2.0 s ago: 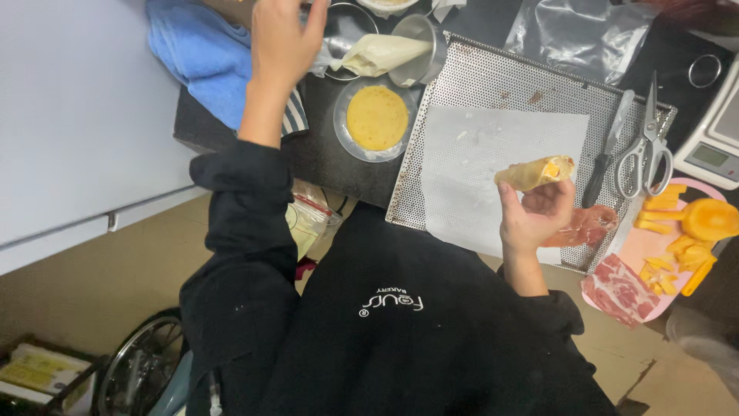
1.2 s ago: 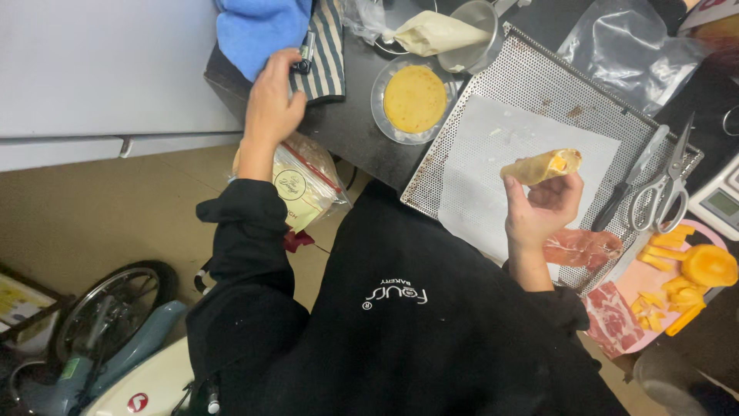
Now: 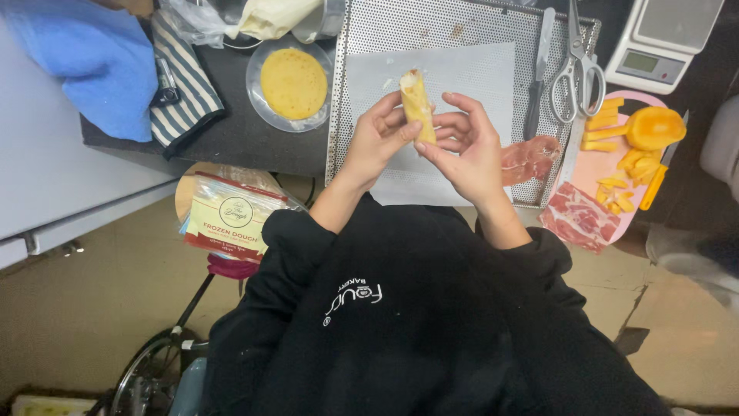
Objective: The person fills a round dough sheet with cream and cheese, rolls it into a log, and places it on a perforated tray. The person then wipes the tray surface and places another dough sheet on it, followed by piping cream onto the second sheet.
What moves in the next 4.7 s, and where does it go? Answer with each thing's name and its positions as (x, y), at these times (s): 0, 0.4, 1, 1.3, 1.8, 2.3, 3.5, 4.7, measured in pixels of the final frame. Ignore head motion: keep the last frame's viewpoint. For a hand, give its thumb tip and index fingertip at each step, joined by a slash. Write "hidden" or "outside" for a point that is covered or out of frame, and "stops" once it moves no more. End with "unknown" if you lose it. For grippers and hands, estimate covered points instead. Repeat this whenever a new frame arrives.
rolled filled dough log: (418, 107) (414, 113) (438, 118) (437, 118) (431, 118) (418, 121) (413, 120) (411, 80)
left hand: (417, 124)/(417, 88) (396, 114)/(417, 88) (429, 128)/(437, 90) (430, 128)/(437, 90) (419, 122)/(428, 93) (415, 119)/(412, 106) (414, 119)/(417, 110) (405, 75)/(417, 60)
right hand: (420, 147)/(444, 98) (464, 133)/(475, 105) (437, 130)/(463, 101) (438, 130)/(463, 103) (462, 109)/(469, 92) (421, 137)/(425, 105) (427, 136)/(439, 101) (445, 143)/(448, 118)

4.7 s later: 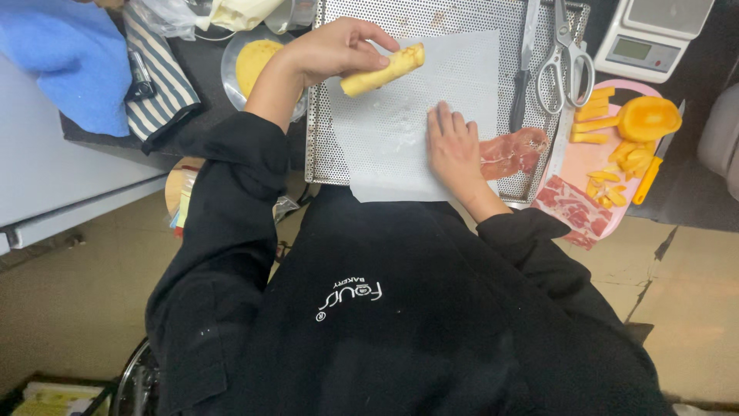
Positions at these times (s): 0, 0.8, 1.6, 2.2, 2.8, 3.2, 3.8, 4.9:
rolled filled dough log: (383, 70) (390, 32) (368, 3) stops
left hand: (383, 65)/(397, 50) (388, 36)/(377, 18) (378, 146)/(372, 112) (366, 131)/(365, 96) (355, 118)/(353, 86) (403, 87)/(401, 63) (344, 132)/(359, 90) (490, 189)/(499, 141)
right hand: (430, 135)/(433, 109) (390, 71)/(407, 26) (379, 20)/outside (419, 25)/outside (534, 116)/(553, 95) (506, 128)/(522, 103) (517, 149)/(532, 147) (575, 66)/(530, 23)

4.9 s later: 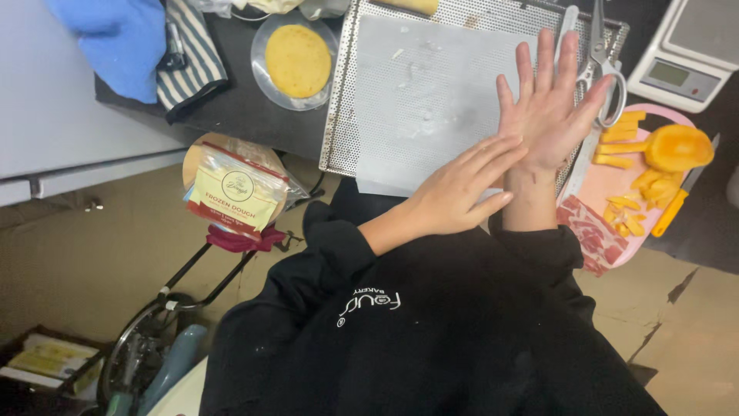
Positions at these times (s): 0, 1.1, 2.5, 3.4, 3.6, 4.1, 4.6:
crumpled white tissue: hidden hidden outside (435, 37) (470, 50) (459, 49) (470, 35)
left hand: (504, 198)/(519, 150) (379, 124)/(381, 94) (397, 144)/(388, 95) (392, 142)/(383, 64) (387, 125)/(386, 56) (388, 127)/(390, 51) (386, 126)/(387, 45)
right hand: (608, 83)/(566, 35) (418, 121)/(421, 101) outside (432, 56)/(428, 42) (477, 51)/(476, 38) (456, 66)/(458, 55) (454, 66)/(452, 48)

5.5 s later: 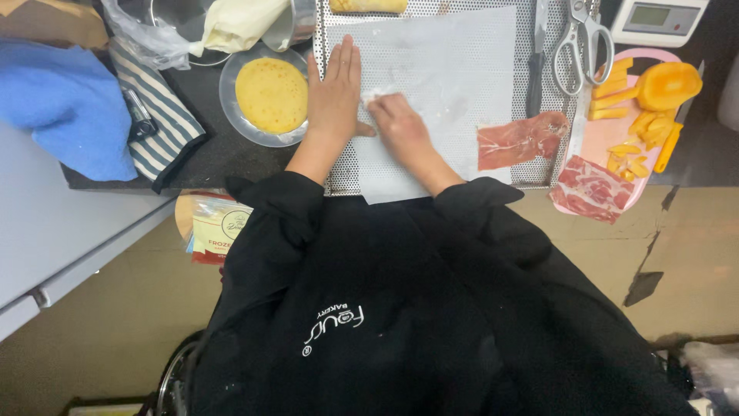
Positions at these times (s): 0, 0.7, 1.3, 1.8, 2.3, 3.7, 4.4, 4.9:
crumpled white tissue: (371, 101) (466, 58) (390, 128) (474, 94) (415, 113) (428, 69) (435, 75) hidden
left hand: (367, 135)/(351, 47) (363, 117)/(358, 36) (377, 152)/(363, 62) (376, 152)/(364, 61) (376, 152)/(364, 61) (376, 155)/(365, 61) (374, 156)/(361, 61) (347, 136)/(337, 111)
right hand: (395, 108)/(389, 96) (466, 83)/(465, 73) (415, 134)/(410, 123) (464, 111)/(459, 96) (420, 129)/(423, 125) (430, 89)/(425, 82) (439, 103)/(431, 88) unknown

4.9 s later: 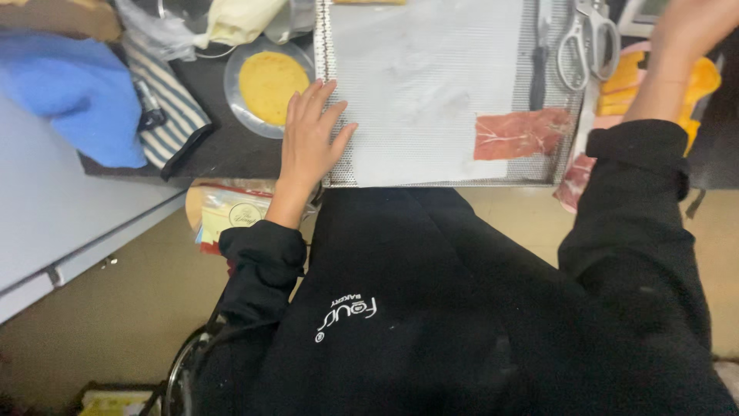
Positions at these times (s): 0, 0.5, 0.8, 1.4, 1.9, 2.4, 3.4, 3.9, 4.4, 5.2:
round yellow dough sheet: (273, 87) (273, 87) (276, 81) (277, 85) (221, 87) (385, 108) (421, 100) (420, 99) (420, 99) outside
left hand: (349, 129)/(339, 105) (303, 112)/(291, 99) (307, 106)/(302, 105) (283, 97)/(281, 98) (198, 101)/(208, 93) (362, 112)/(357, 82) (397, 102)/(394, 83) (402, 115)/(397, 81) (384, 104)/(376, 82) (372, 114)/(367, 99)

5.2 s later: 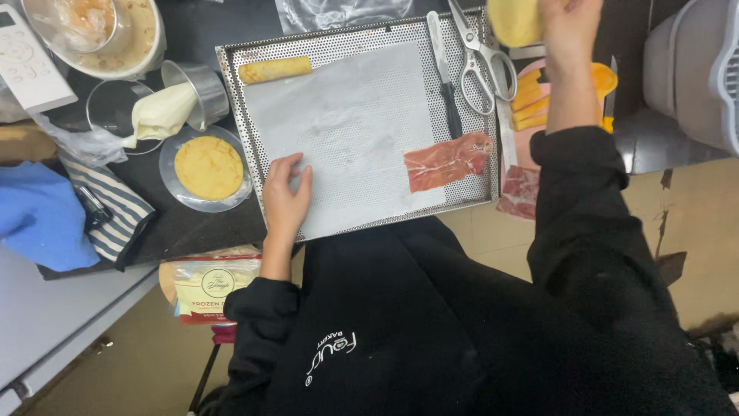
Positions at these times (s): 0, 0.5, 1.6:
round yellow dough sheet: (516, 17) outside outside
left hand: (308, 170)/(300, 158) (308, 185)/(301, 173) (173, 129)/(142, 93)

